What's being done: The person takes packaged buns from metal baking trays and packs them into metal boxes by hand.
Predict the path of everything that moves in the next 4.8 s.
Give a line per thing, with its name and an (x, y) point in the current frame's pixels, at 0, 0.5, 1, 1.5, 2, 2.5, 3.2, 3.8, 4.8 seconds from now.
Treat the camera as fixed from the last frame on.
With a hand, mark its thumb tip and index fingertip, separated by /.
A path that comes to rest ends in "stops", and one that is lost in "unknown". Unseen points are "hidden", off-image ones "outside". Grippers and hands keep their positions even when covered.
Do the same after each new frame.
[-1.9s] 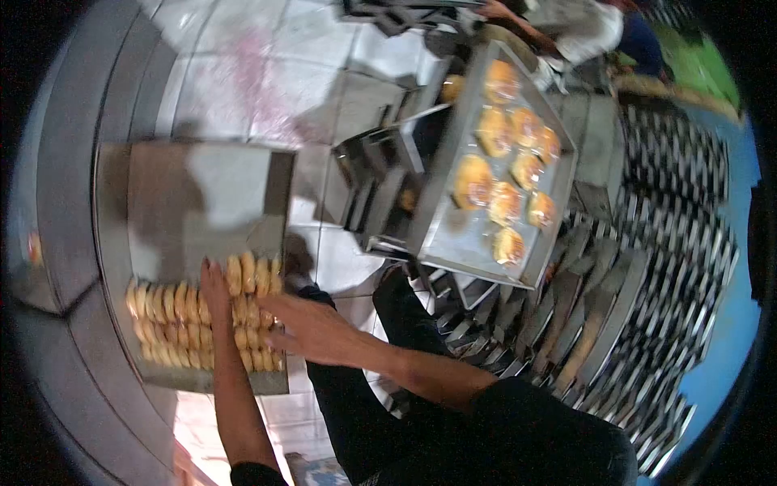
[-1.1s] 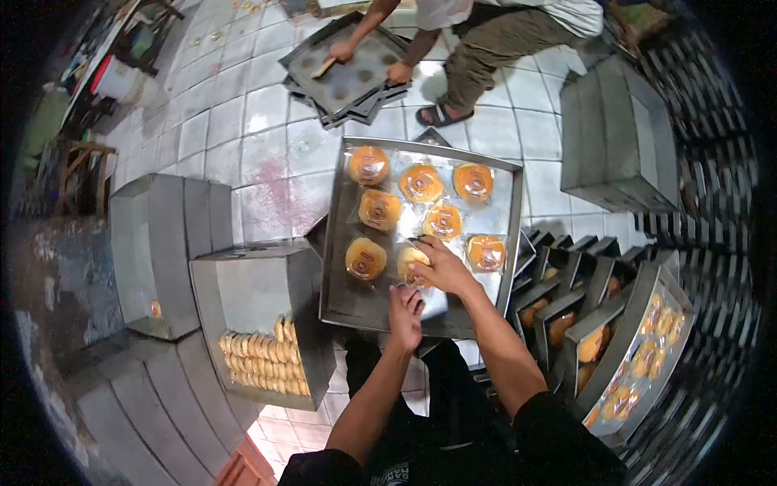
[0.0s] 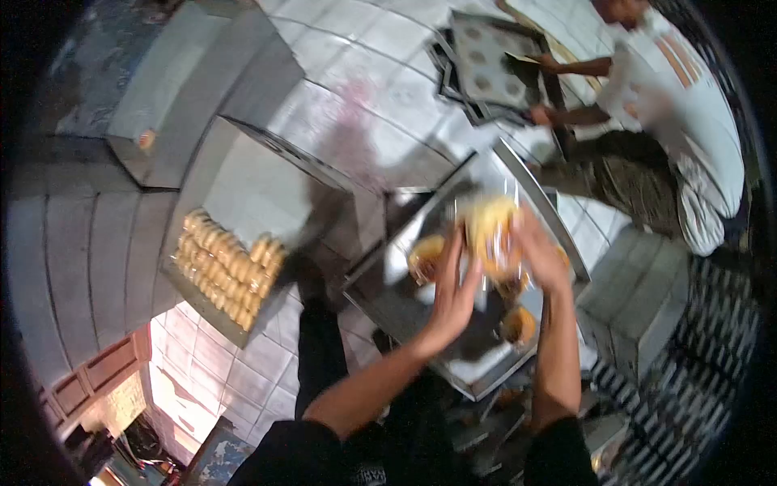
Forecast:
stack of wrapped buns with red labels: (492, 234) (435, 303) (200, 268) (211, 218) (227, 226) (243, 238) stops
stack of wrapped buns with red labels: (518, 326) (518, 326) (518, 326) (518, 326) (518, 326) (518, 326) (502, 338) (547, 280) (496, 299)
left hand: (475, 258)/(457, 225) (400, 340)/(375, 285) (197, 299)/(201, 273) (201, 232)/(215, 229) (226, 233)/(225, 206) (229, 234)/(226, 214) (468, 315)/(478, 294) (546, 276)/(544, 278) (470, 336)/(450, 285)
right hand: (509, 219)/(507, 208) (466, 289)/(453, 259) (180, 259)/(191, 237) (202, 204)/(217, 207) (227, 228)/(240, 211) (217, 247)/(231, 229) (504, 343)/(531, 326) (565, 281)/(561, 279) (525, 309)/(515, 294)

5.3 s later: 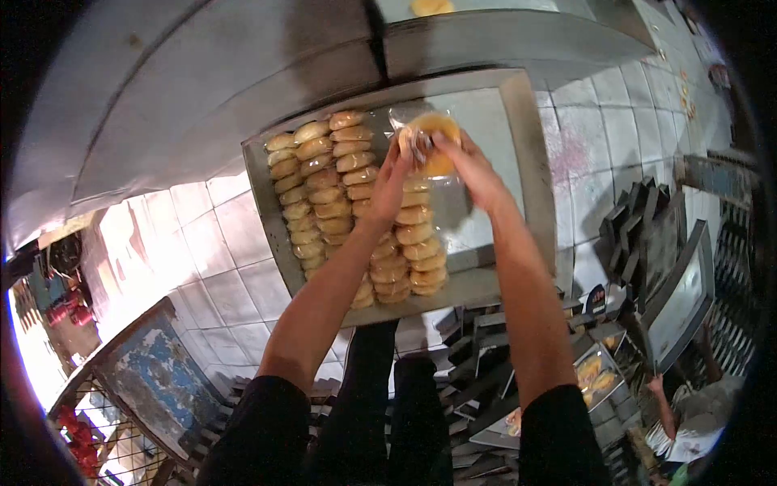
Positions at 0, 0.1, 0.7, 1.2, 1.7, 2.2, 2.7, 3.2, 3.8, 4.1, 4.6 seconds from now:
stack of wrapped buns with red labels: (431, 143) (411, 126) (394, 132) (393, 139) (393, 139) hidden hidden hidden hidden hidden hidden
stack of wrapped buns with red labels: hidden hidden hidden hidden (529, 428) (519, 431) (554, 428) (551, 441) (581, 421) (566, 408) (477, 246)
left hand: (408, 154)/(404, 141) (389, 133)/(389, 132) (408, 157)/(391, 118) (409, 200)/(397, 160) (526, 433)/(546, 413) (525, 424)/(533, 408) (569, 430)/(567, 420) (562, 443)/(567, 427) (585, 433)/(592, 404) (571, 419)/(567, 384) (481, 243)/(472, 235)
right hand: (442, 138)/(442, 134) (414, 110)/(424, 121) (417, 104)/(406, 118) (466, 187)/(460, 179) (537, 428)/(541, 427) (526, 440)/(520, 434) (553, 435)/(546, 425) (558, 450)/(552, 438) (593, 431)/(581, 417) (587, 427)/(582, 400) (478, 224)/(478, 239)

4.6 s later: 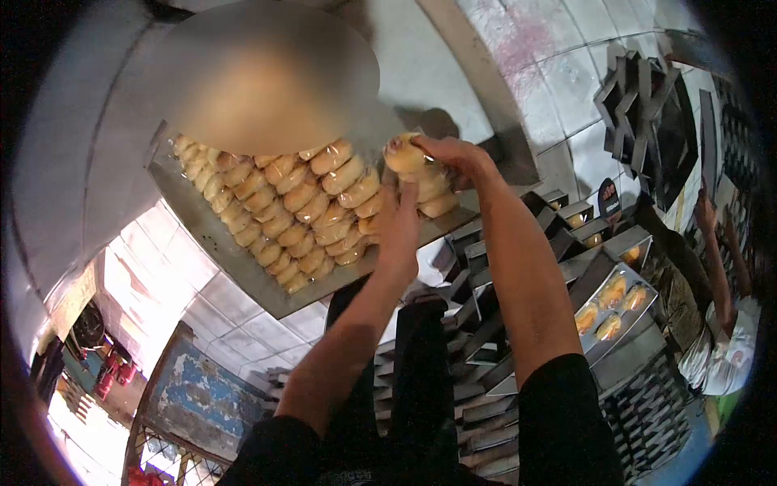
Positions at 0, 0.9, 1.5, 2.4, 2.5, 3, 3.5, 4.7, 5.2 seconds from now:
stack of wrapped buns with red labels: hidden (588, 319) (600, 342) (613, 321) (621, 326) (387, 98) (372, 122) (366, 116) (366, 116)
stack of wrapped buns with red labels: hidden hidden hidden hidden hidden hidden hidden (560, 367) (587, 353)
left hand: (405, 165)/(402, 158) (438, 125)/(427, 107) (630, 346)/(632, 334) (639, 331)/(631, 309) (639, 337)/(632, 309) (368, 118)/(381, 118) (364, 117)/(373, 63) (571, 367)/(577, 354) (591, 352)/(581, 340)
right hand: (410, 140)/(426, 158) (603, 323)/(611, 322) (606, 364)/(601, 355) (624, 348)/(616, 321) (631, 353)/(621, 322) (403, 106)/(420, 95) (371, 101)/(401, 85) (563, 367)/(550, 360) (598, 362)/(599, 351)

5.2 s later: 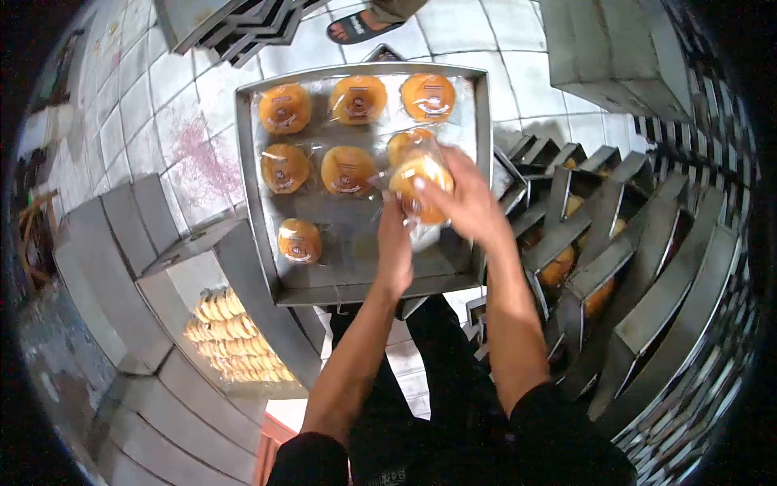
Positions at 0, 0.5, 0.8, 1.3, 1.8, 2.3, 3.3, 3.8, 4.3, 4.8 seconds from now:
stack of wrapped buns with red labels: (420, 186) (370, 199) (375, 215) (310, 279) (171, 322) (185, 312) (191, 314) stops
stack of wrapped buns with red labels: (427, 97) (427, 97) (427, 97) (427, 97) hidden hidden (427, 96) (437, 156) (301, 110) (276, 123)
left hand: (393, 196)/(405, 184) (350, 229)/(339, 205) (331, 267)/(318, 235) (266, 355)/(257, 304) (173, 346)/(177, 332) (190, 319)/(177, 323) (267, 261)/(249, 234) (364, 178)/(354, 149) (279, 140)/(281, 131) (262, 175)/(244, 166)
right hand: (419, 184)/(438, 148) (350, 190)/(368, 148) (353, 205)/(373, 167) (308, 251)/(336, 226) (154, 331)/(165, 322) (162, 308)/(173, 294) (434, 96)/(453, 106) (450, 152)/(457, 144) (307, 111)/(321, 106) (262, 137)/(281, 109)

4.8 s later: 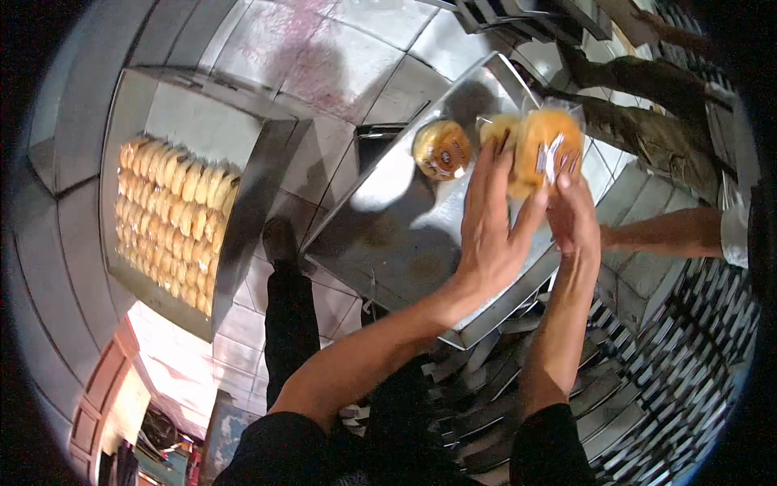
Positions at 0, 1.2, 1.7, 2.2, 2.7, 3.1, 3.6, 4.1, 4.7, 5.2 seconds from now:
stack of wrapped buns with red labels: (544, 151) (210, 163) (238, 178) (226, 164) stops
stack of wrapped buns with blue labels: hidden hidden (363, 247) (438, 261) (449, 265) (487, 279) (512, 242) (546, 200) (184, 170) (173, 143)
left hand: (531, 187)/(500, 143) (172, 160)/(175, 153) (218, 135)/(226, 143) (227, 161)/(229, 143) (459, 215)/(454, 199) (487, 265)/(479, 264) (529, 242)/(524, 218) (563, 189)/(551, 174) (153, 203)/(193, 172) (156, 138)/(139, 119)
right hand: (558, 167)/(540, 137) (225, 160)/(250, 148) (222, 181)/(234, 169) (426, 268)/(429, 271) (465, 261)/(460, 262) (500, 279)/(510, 282) (533, 268)/(514, 238) (563, 229)/(547, 195) (143, 173)/(179, 130) (153, 125)/(185, 126)

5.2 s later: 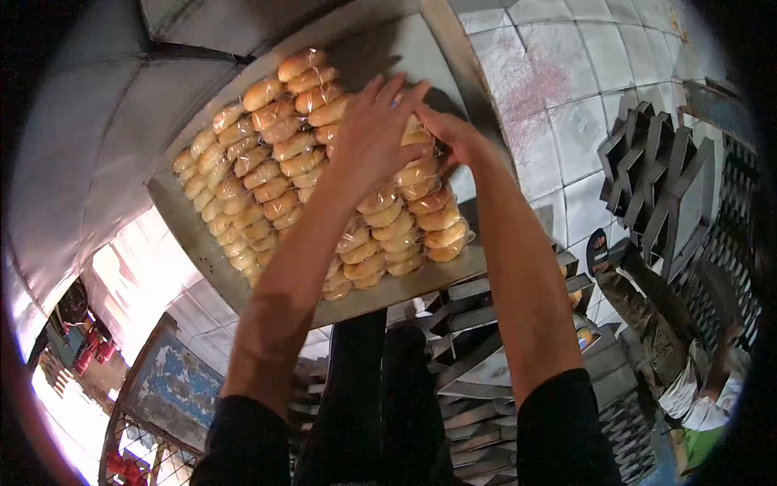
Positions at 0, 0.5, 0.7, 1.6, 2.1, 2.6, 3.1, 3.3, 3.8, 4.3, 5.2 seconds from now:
stack of wrapped buns with blue labels: (413, 148) (404, 126) (395, 147) hidden hidden (406, 156) (406, 156) (406, 156) (406, 156) (406, 156) hidden
stack of wrapped buns with blue labels: (548, 363) (548, 363) (548, 363) (547, 365) (545, 391) (579, 361) (476, 221) (373, 58) (363, 60) (433, 86) hidden
wrapped bun with green and white label: hidden hidden hidden hidden hidden hidden hidden hidden hidden (569, 367) (538, 400)
left hand: (423, 142)/(409, 80) (385, 141)/(397, 91) (373, 130)/(391, 84) (564, 368)/(563, 355) (553, 393)/(554, 380) (582, 368)/(583, 344) (457, 252)/(430, 187) (342, 56)/(365, 56) (373, 82)/(342, 38) (503, 391)/(507, 336) (523, 351)/(521, 337)
right hand: (409, 101)/(416, 124) (403, 160)/(429, 127) (457, 268)/(468, 226) (553, 376)/(537, 369) (549, 400)/(544, 386) (587, 366)/(581, 352) (504, 252)/(514, 178) (379, 37)/(397, 44) (381, 10)/(397, 30) (504, 240)/(494, 212) (508, 371)/(507, 367)

